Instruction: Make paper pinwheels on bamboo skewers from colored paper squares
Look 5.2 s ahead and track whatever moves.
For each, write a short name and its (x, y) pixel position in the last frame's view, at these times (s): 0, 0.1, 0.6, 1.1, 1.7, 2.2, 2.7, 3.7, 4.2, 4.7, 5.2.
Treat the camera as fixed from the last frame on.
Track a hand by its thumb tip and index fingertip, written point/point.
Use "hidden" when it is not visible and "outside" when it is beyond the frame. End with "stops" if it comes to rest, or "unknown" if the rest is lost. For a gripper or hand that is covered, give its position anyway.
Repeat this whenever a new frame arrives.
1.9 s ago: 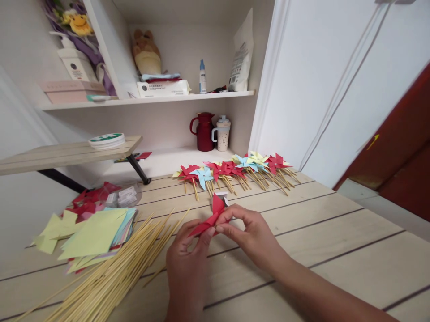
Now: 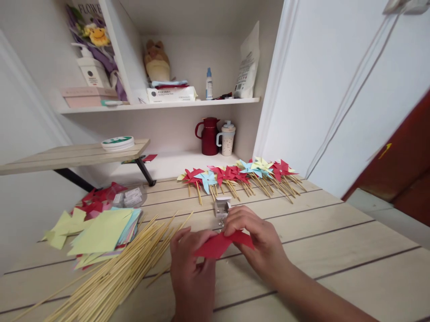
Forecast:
red paper pinwheel: (222, 241) (220, 240) (226, 246) (217, 224) (235, 206) (243, 200) (247, 197) (227, 209) (236, 206) (237, 269) (241, 270)
short bamboo skewer: (159, 276) (159, 276) (159, 276) (159, 276) (159, 276) (159, 276) (179, 263) (208, 245) (210, 234) (204, 232) (216, 241)
left hand: (210, 242)/(216, 238) (208, 241)/(215, 237) (206, 245)/(219, 241) (209, 230)/(205, 220) (113, 251)/(128, 241) (127, 287)/(137, 275) (166, 266)/(172, 270) (202, 247)/(205, 250) (209, 236)/(213, 238) (207, 235)/(209, 233) (218, 249)/(224, 247)
right hand: (228, 234)/(226, 239) (225, 234)/(224, 234) (228, 236)/(224, 240) (222, 222)/(225, 221) (238, 208)/(240, 204) (246, 205)/(251, 199) (247, 202)/(250, 196) (228, 214)/(229, 211) (238, 212)/(235, 209) (236, 255)/(237, 261) (242, 252)/(242, 260)

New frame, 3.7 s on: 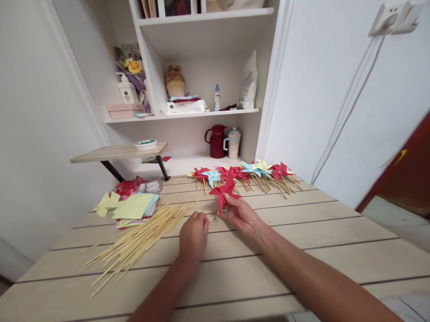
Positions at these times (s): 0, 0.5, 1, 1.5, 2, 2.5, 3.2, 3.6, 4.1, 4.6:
red paper pinwheel: (224, 192) (229, 188) (223, 220) (225, 217) (225, 220) (225, 219) (232, 198) (239, 191) (241, 188) (242, 187)
short bamboo skewer: (209, 221) (212, 213) (205, 206) (213, 208) (211, 213) (208, 210) (192, 210) (193, 206) (189, 207) (202, 212)
left hand: (204, 222)/(207, 225) (210, 215)/(214, 217) (207, 207)/(209, 208) (213, 213)/(219, 214) (210, 213)/(215, 212) (205, 211)/(210, 210) (195, 202)/(190, 204) (201, 207)/(198, 207) (203, 204)/(204, 209) (203, 207)/(205, 202)
right hand: (223, 195)/(225, 195) (229, 191)/(228, 191) (224, 213)/(223, 215) (227, 209)/(225, 212) (228, 211)/(225, 213) (228, 211)/(225, 212) (235, 196)/(238, 194) (237, 192)/(240, 188) (241, 189)/(243, 186) (241, 188)/(244, 185)

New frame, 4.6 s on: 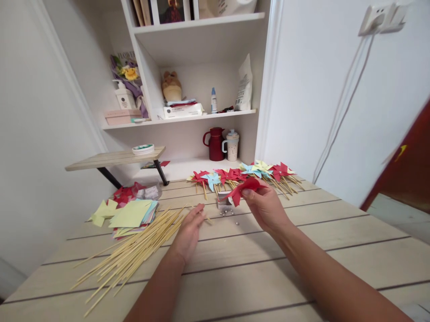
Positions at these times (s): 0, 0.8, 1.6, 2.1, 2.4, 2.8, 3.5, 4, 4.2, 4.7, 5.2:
red paper pinwheel: (243, 190) (223, 222) (230, 225) (228, 228) (228, 226) (229, 224) (232, 223) (230, 226) (229, 226) (234, 221) (235, 219)
short bamboo skewer: (202, 217) (201, 216) (215, 218) stops
left hand: (203, 211)/(205, 206) (207, 211)/(204, 203) (213, 222)/(221, 216) (214, 222)/(223, 219) (218, 224)/(225, 221) (219, 226)/(226, 223) (214, 225)/(221, 218) (203, 223)/(214, 215) (207, 224)/(216, 218) (216, 224)/(225, 227) (214, 225)/(224, 220)
right hand: (241, 190)/(244, 186) (226, 214)/(228, 212) (234, 215)/(229, 216) (232, 219)/(227, 219) (231, 216)/(227, 217) (231, 214)/(228, 216) (233, 213)/(231, 215) (231, 216)/(228, 219) (230, 216)/(228, 219) (233, 211)/(232, 214) (234, 210)/(232, 212)

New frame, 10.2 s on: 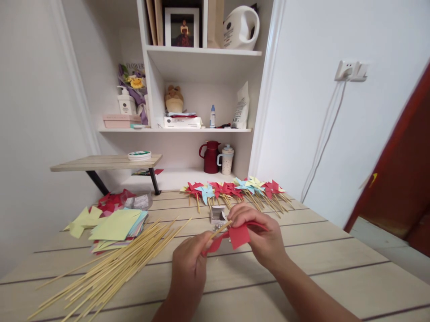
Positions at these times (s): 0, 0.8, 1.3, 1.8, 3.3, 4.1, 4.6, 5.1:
red paper pinwheel: (237, 234) (236, 238) (239, 245) (237, 241) (185, 202) (223, 180) (239, 178) hidden
short bamboo skewer: (216, 233) (214, 238) (216, 244) (215, 242) (193, 234) (229, 203) (242, 196) hidden
left hand: (208, 243)/(218, 236) (202, 242)/(209, 238) (204, 250)/(209, 240) (204, 249)/(210, 238) (194, 220)/(196, 218) (183, 218)/(188, 220) (185, 219)/(190, 225) (193, 223)/(197, 230)
right hand: (234, 225)/(234, 228) (234, 230)/(236, 229) (236, 232)/(235, 233) (238, 233)/(236, 226) (196, 248)/(196, 253) (225, 212)/(227, 218) (238, 199)/(239, 199) unknown

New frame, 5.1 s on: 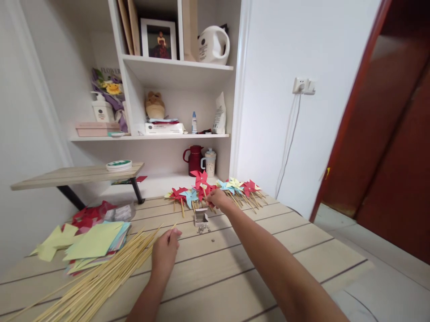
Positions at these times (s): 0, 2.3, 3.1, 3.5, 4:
left hand: (177, 229)/(181, 236) (177, 233)/(184, 239) (119, 227)/(130, 222) (106, 247)/(118, 237) (107, 250)/(114, 241)

